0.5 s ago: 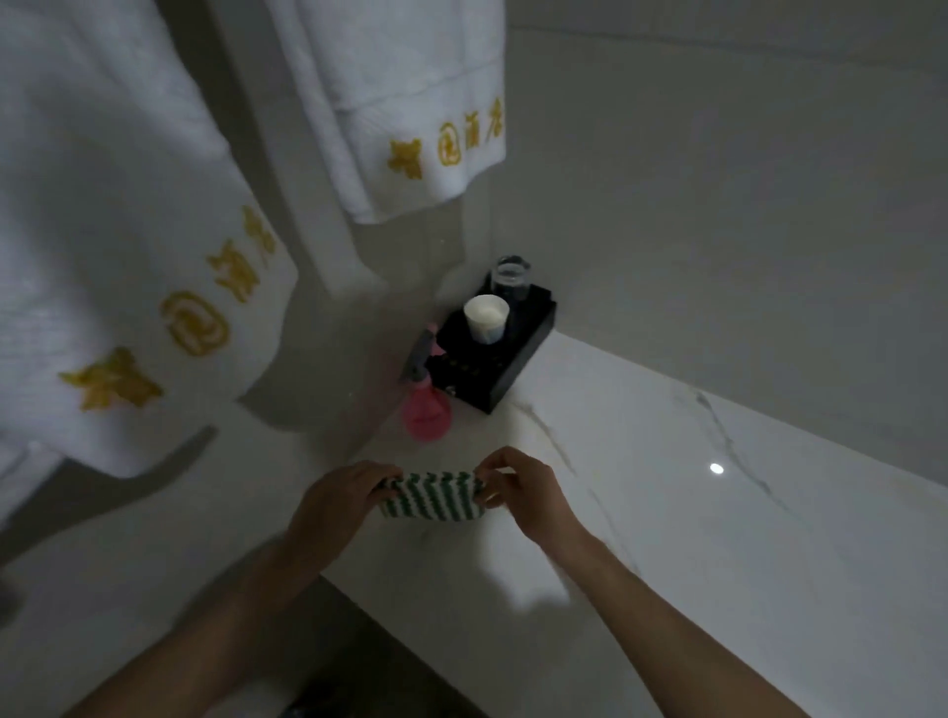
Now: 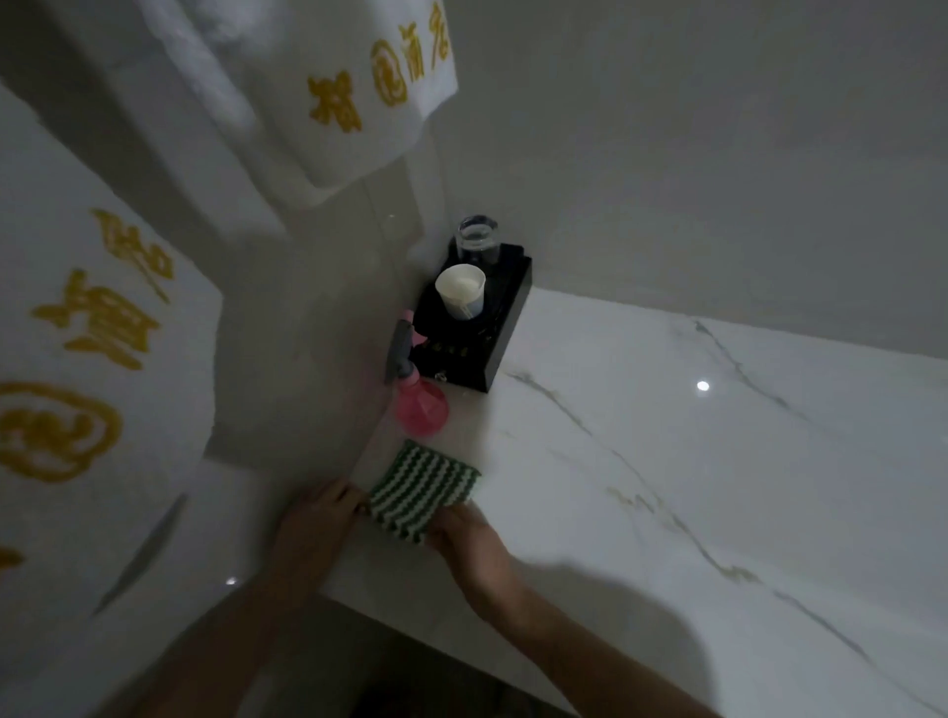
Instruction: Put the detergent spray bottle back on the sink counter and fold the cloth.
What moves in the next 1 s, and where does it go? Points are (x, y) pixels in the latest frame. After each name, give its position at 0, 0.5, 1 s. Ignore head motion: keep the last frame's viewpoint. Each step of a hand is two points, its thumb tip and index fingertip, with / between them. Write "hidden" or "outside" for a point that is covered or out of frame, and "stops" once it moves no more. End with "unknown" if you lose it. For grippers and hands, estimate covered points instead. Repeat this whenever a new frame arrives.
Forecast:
green and white striped cloth: (421, 490) (406, 524) (412, 527)
left hand: (353, 511)/(360, 506) (343, 560)/(344, 562) (343, 571)/(357, 549)
right hand: (433, 519)/(435, 518) (424, 586)/(432, 597) (451, 677)/(452, 626)

